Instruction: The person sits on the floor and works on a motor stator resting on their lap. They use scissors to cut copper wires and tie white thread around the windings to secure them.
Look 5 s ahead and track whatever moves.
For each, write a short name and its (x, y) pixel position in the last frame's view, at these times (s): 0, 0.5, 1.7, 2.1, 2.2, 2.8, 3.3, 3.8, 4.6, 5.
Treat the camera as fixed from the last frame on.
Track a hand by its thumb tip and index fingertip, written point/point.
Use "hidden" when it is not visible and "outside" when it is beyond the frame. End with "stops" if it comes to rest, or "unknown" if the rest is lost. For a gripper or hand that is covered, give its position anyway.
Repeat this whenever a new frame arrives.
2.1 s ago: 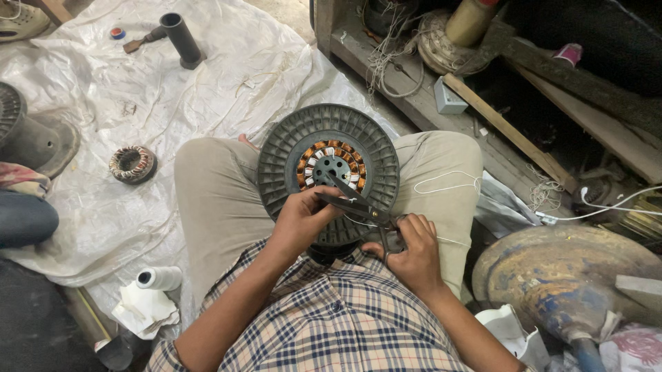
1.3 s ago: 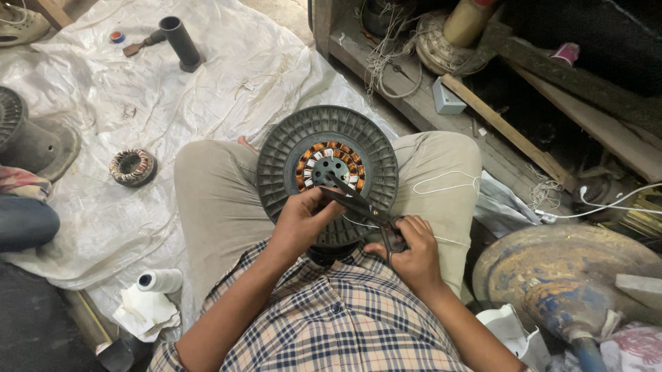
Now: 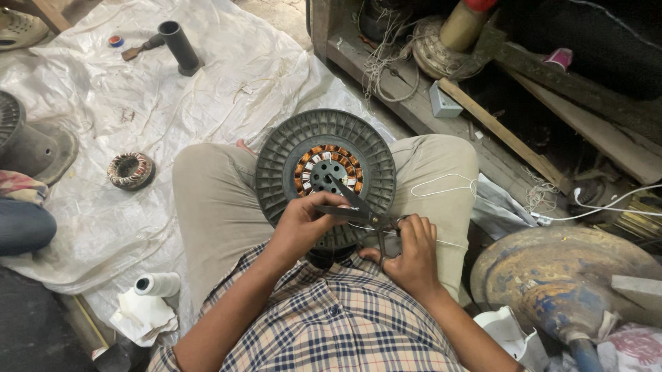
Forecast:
large black scissors: (373, 219) (374, 219) (371, 97) (385, 101) (388, 106) (387, 115) (387, 135) (383, 101) (288, 193) (275, 185)
copper-wound motor stator with white inserts: (328, 176) (328, 176) (332, 203) (330, 187) (330, 194) (329, 193) (335, 192) (332, 194) (333, 188) (333, 188)
large black ribbed plastic spool: (325, 179) (325, 179) (334, 194) (323, 180) stops
length of white thread: (438, 192) (439, 192) (399, 222) (386, 212) (385, 219) (388, 222) (397, 228) (389, 228) (420, 245) (401, 234)
left hand: (341, 215)/(349, 207) (340, 212)/(345, 208) (316, 178)/(322, 177) (306, 171)/(310, 169) (308, 178)/(313, 172) (330, 209)/(331, 202) (314, 186)/(311, 186) (312, 187)/(312, 186) (307, 196)/(319, 204) (291, 183)/(306, 199)
right hand: (359, 258)/(395, 228) (362, 254)/(395, 234) (356, 142)/(384, 139) (370, 134)/(390, 136) (373, 131)/(384, 135) (378, 134)/(376, 145) (386, 137)/(371, 147) (445, 120)/(401, 127) (366, 202)/(309, 219) (319, 254)/(314, 206)

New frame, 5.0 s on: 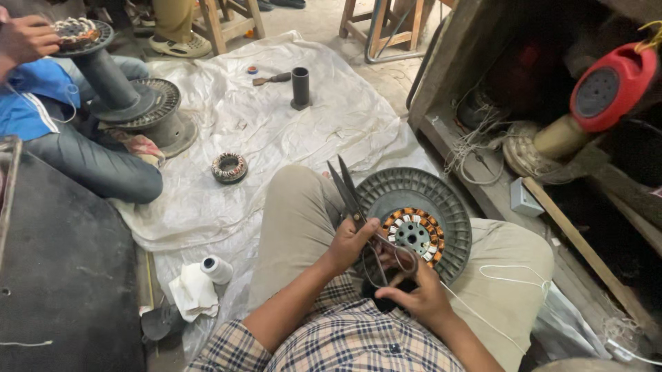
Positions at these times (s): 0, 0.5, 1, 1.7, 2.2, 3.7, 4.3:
large black scissors: (360, 219) (368, 232) (372, 241) (372, 236) (368, 233) (224, 218) (249, 217)
length of white thread: (465, 305) (482, 323) (477, 318) (474, 320) (479, 323) (472, 312) (504, 278)
left hand: (375, 222)/(382, 241) (384, 242)/(391, 257) (384, 256)/(386, 270) (384, 247)/(386, 264) (380, 237)/(390, 257) (227, 187)/(230, 187) (410, 249)/(414, 242)
right hand: (379, 294)/(387, 249) (396, 269)/(405, 236) (393, 271)/(397, 262) (390, 264)/(391, 247) (411, 258)/(400, 251) (390, 259)/(381, 254) (458, 246)/(452, 241)

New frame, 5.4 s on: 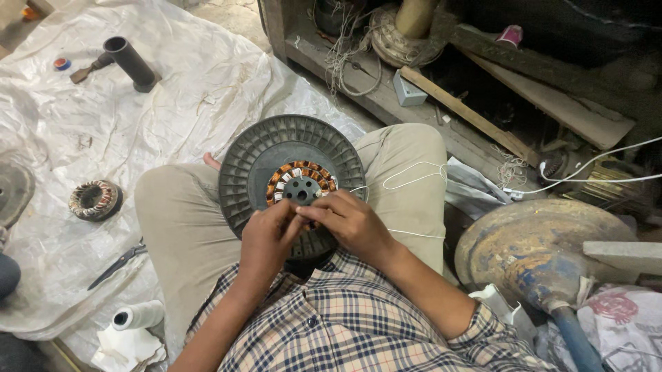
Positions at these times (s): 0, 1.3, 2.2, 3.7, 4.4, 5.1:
length of white thread: (409, 184) (410, 179) (412, 183) (289, 191) (300, 194) (283, 182)
left hand: (304, 213)/(298, 214) (302, 207)/(296, 203) (317, 194)/(317, 183) (69, 186)/(61, 171) (274, 194)/(274, 186) (134, 175)/(132, 157)
right hand: (317, 218)/(302, 205) (348, 198)/(350, 193) (345, 198)/(345, 192) (343, 194)/(345, 186) (339, 194)/(340, 185) (343, 190)/(347, 174)

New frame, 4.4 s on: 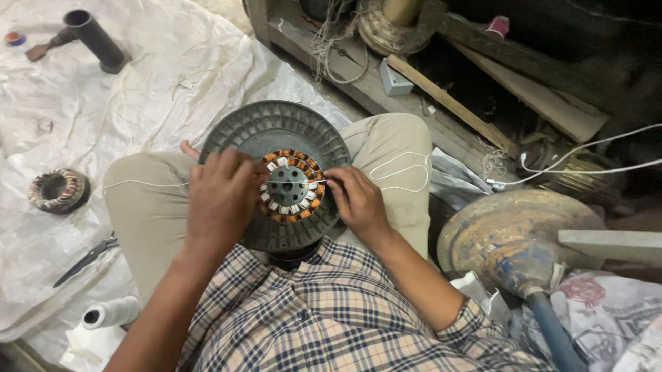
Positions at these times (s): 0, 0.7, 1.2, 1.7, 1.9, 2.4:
length of white thread: (290, 182) (272, 169) (219, 187) (259, 161) (255, 169) (202, 202)
left hand: (262, 182)/(263, 173) (107, 157)/(105, 137) (294, 190)/(303, 172) (187, 157)/(189, 149) (63, 140)/(60, 125) (296, 193)/(297, 181)

